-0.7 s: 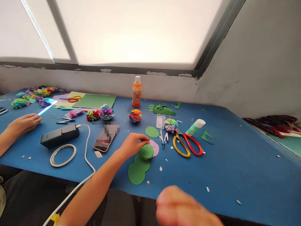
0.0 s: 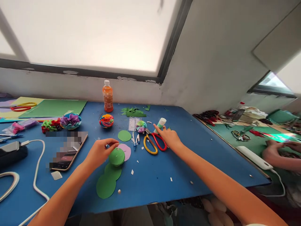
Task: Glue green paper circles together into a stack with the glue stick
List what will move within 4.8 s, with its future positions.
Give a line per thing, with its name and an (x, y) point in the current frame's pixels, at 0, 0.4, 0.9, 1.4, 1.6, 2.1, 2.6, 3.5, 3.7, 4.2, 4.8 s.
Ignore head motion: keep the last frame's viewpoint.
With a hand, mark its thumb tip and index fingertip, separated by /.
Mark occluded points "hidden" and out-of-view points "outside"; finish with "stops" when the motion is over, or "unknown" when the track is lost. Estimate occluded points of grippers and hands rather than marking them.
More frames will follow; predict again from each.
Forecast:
white and green glue stick: (160, 126) (141, 131) (123, 143) (126, 142) (126, 143) (126, 143) (129, 142) (129, 139) (129, 138) (128, 140) (132, 140)
right hand: (166, 132)/(155, 126) (138, 132)/(138, 131) (121, 144)/(123, 143) (122, 144)/(124, 144) (121, 144)/(123, 145) (122, 145)/(127, 149) (126, 142)/(126, 143) (128, 137)/(129, 139) (128, 136)/(129, 139) (126, 138)/(127, 142) (130, 139)/(131, 140)

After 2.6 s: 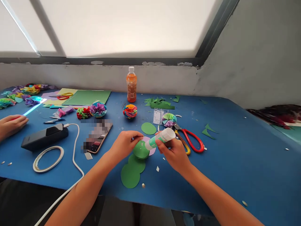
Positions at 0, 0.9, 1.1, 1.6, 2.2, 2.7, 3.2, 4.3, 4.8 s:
white and green glue stick: (160, 139) (158, 134) (158, 134) (157, 136) (163, 136) (155, 147) (155, 148) (150, 144) (154, 141)
left hand: (142, 137)/(144, 139) (143, 138)/(144, 139) (142, 138)/(144, 142) (142, 139)/(146, 144) (143, 138)/(145, 139) (143, 140)/(145, 141) (144, 140)/(145, 142) (140, 138)/(142, 140) (139, 140)/(139, 142)
right hand: (156, 138)/(154, 139) (158, 132)/(157, 135) (158, 131)/(158, 135) (156, 134)/(156, 138) (161, 136)/(160, 137) (149, 151)/(150, 144) (149, 151)/(150, 144) (144, 146)/(151, 145) (150, 141)/(158, 147)

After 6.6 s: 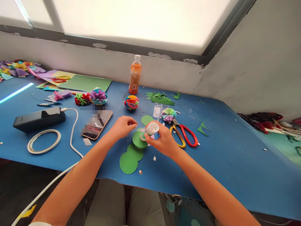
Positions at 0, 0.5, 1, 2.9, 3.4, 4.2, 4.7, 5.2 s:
white and green glue stick: (150, 131) (145, 127) (151, 125) hidden hidden (141, 118) stops
stack of green paper circles: (140, 139) (140, 139) (140, 141) (140, 136) (137, 133) (133, 129) (130, 127) (130, 127)
left hand: (135, 125)/(137, 126) (133, 123)/(134, 123) (137, 134)/(139, 136) (139, 146)/(147, 128) (137, 141)/(145, 122) (131, 138)/(137, 116) (62, 154)/(81, 130) unknown
right hand: (146, 134)/(147, 132) (136, 123)/(140, 127) (145, 118)/(150, 122) unknown

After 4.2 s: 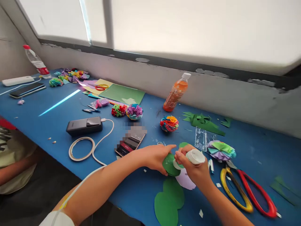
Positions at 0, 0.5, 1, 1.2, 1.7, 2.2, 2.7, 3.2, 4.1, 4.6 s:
right hand: (175, 152)/(182, 159) (177, 155)/(184, 161) (179, 155)/(185, 161) (177, 153)/(184, 159) (175, 151)/(184, 159) (175, 151)/(184, 158) (174, 150)/(184, 158) (174, 150)/(184, 158) (173, 150)/(183, 158) (182, 154)/(188, 161)

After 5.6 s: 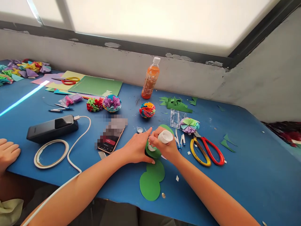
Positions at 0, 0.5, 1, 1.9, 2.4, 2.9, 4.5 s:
white and green glue stick: (160, 140) (177, 140) (165, 155) (183, 160) (170, 144) (166, 142) (161, 138)
stack of green paper circles: (153, 149) (153, 147) (151, 126) (153, 134) (153, 145) (154, 146) (153, 148)
left hand: (155, 162)/(156, 132) (152, 157)/(152, 127) (148, 131)/(148, 117) (153, 146)/(150, 119) (152, 157)/(155, 125) (152, 159)/(155, 128) (151, 158)/(152, 126)
right hand: (151, 136)/(158, 140) (166, 135)/(173, 140) (160, 146)/(155, 140) (166, 146)/(163, 140) (157, 143)/(160, 140) (156, 136)/(161, 142) (153, 136)/(159, 140)

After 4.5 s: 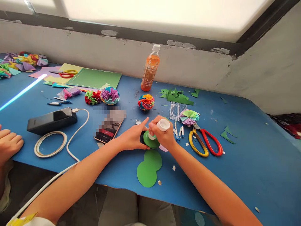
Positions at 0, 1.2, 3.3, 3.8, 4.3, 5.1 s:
white and green glue stick: (159, 129) (160, 128) (159, 130) (160, 129) (168, 131) (159, 162)
left hand: (149, 149)/(151, 118) (150, 147)/(153, 124) (151, 148)/(150, 120) stops
right hand: (150, 127)/(157, 131) (148, 125)/(155, 130) (145, 129)/(154, 131) (148, 127)/(156, 129) (170, 124)/(165, 127) (158, 157)/(153, 161)

